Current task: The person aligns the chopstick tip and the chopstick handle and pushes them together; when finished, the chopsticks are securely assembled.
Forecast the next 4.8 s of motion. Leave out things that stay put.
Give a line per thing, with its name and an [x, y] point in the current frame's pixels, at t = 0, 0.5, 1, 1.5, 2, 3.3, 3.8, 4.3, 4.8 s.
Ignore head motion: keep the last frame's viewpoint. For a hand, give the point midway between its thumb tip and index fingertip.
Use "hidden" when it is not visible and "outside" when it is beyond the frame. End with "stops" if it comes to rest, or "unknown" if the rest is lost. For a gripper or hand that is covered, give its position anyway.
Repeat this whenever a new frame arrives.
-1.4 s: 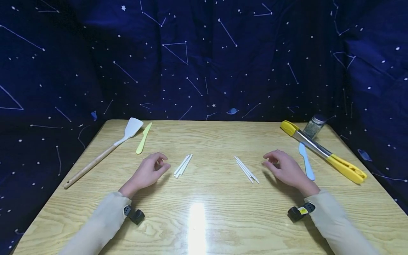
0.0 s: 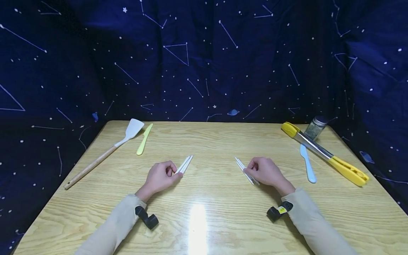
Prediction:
white chopstick handle: [182, 165] [182, 165] [185, 161] [194, 161] [200, 160] [211, 169] [213, 172] [213, 175] [213, 178]
white chopstick tip: [246, 170] [247, 169] [248, 157] [257, 149] [256, 154] [248, 163] [247, 167] [247, 169] [246, 170]
left hand: [183, 173] [181, 172] [183, 168] [192, 168] [198, 167] [208, 174] [208, 175] [208, 180] [209, 182]
right hand: [251, 170] [253, 169] [254, 160] [257, 154] [253, 154] [247, 164] [247, 169] [247, 172] [245, 173]

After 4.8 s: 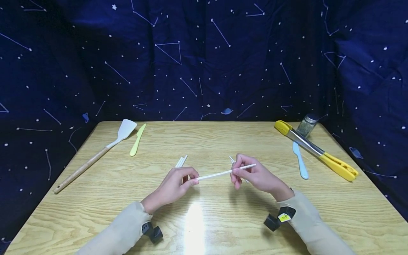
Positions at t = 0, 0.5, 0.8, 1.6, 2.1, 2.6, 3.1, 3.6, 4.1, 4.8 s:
white chopstick handle: [207, 177] [208, 178] [213, 180] [218, 197] [214, 196] [189, 187] [161, 176] [154, 180] [149, 181] [143, 179]
white chopstick tip: [240, 169] [239, 165] [236, 153] [224, 162] [218, 161] [189, 156] [159, 148] [161, 157] [156, 158] [150, 157]
left hand: [203, 181] [206, 184] [215, 188] [228, 183] [223, 184] [196, 174] [166, 164] [160, 169] [157, 172] [152, 169]
right hand: [239, 172] [238, 167] [237, 154] [225, 164] [225, 163] [234, 159] [239, 162] [242, 161] [245, 163] [246, 170]

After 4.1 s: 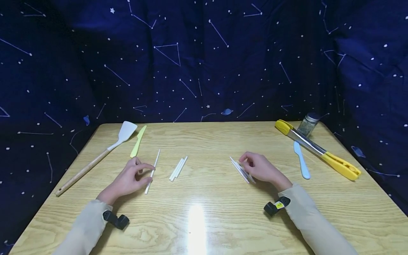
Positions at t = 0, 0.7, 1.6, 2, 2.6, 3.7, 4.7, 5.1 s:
white chopstick handle: [176, 169] [176, 169] [176, 169] [176, 169] [177, 169] [183, 167] [198, 174] [198, 175]
white chopstick tip: [244, 171] [244, 171] [240, 167] [239, 168] [238, 168] [243, 157] [231, 165] [230, 166]
left hand: [157, 174] [152, 171] [173, 172] [179, 174] [179, 172] [184, 170] [194, 177] [196, 178]
right hand: [245, 164] [246, 171] [244, 169] [244, 170] [244, 170] [248, 151] [237, 163] [236, 163]

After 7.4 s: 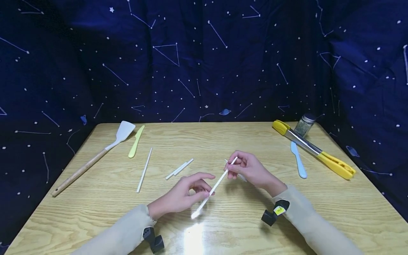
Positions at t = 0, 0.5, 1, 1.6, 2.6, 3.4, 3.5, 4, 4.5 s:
white chopstick handle: [207, 198] [215, 206] [206, 198] [181, 185] [159, 176] [156, 179] [154, 179] [148, 178] [145, 179]
white chopstick tip: [228, 170] [222, 171] [209, 165] [182, 155] [158, 150] [162, 157] [159, 157] [153, 156] [151, 157]
white chopstick tip: [238, 169] [238, 169] [238, 169] [238, 169] [234, 166] [235, 168] [235, 170] [236, 169] [246, 156]
left hand: [216, 185] [226, 191] [214, 185] [188, 174] [165, 165] [165, 171] [163, 171] [157, 170] [153, 170]
right hand: [232, 166] [225, 166] [226, 160] [240, 164] [241, 170] [241, 172] [241, 173] [240, 170] [248, 157]

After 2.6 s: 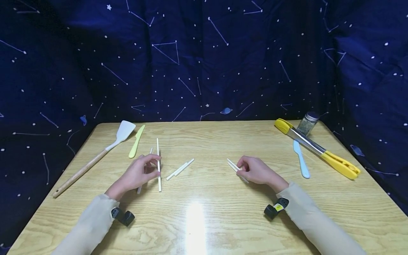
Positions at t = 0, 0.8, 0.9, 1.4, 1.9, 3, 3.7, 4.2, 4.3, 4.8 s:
white chopstick handle: [159, 177] [157, 180] [154, 180] [148, 180] [145, 181] hidden hidden [144, 180] stops
white chopstick tip: [158, 151] [162, 157] [159, 158] [153, 157] stops
white chopstick handle: [177, 171] [177, 171] [177, 171] [177, 171] [177, 171] [177, 171] [176, 164] [190, 162] [193, 163] [206, 172]
white chopstick tip: [236, 166] [236, 168] [236, 171] [237, 169] [247, 156] [258, 153] [257, 153] [252, 156] [250, 157] [245, 161]
left hand: [165, 166] [165, 172] [164, 171] [157, 171] [154, 171] [173, 178] [172, 172] [185, 171] [188, 171] [200, 179]
right hand: [242, 170] [243, 172] [243, 173] [242, 171] [249, 157] [259, 153] [258, 154] [253, 157] [251, 157] [246, 162]

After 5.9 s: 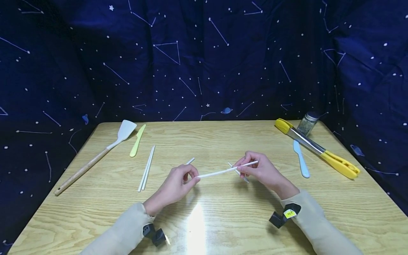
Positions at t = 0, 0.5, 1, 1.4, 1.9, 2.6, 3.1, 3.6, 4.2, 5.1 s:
white chopstick handle: [210, 174] [212, 174] [215, 191] [215, 199] [217, 203] [193, 198] [172, 185] [169, 186] [164, 180] [162, 178]
white chopstick tip: [242, 166] [242, 160] [230, 161] [224, 166] [221, 167] [195, 165] [172, 157] [174, 162] [169, 158] [167, 157]
white chopstick tip: [238, 172] [238, 172] [238, 172] [238, 172] [238, 172] [238, 172] [238, 172] [238, 172] [234, 171] [242, 162]
left hand: [204, 179] [206, 181] [219, 180] [225, 185] [226, 191] [201, 187] [179, 176] [176, 179] [172, 176] [172, 170]
right hand: [244, 167] [241, 162] [232, 161] [225, 165] [223, 168] [234, 169] [241, 166] [244, 166] [241, 174] [245, 162]

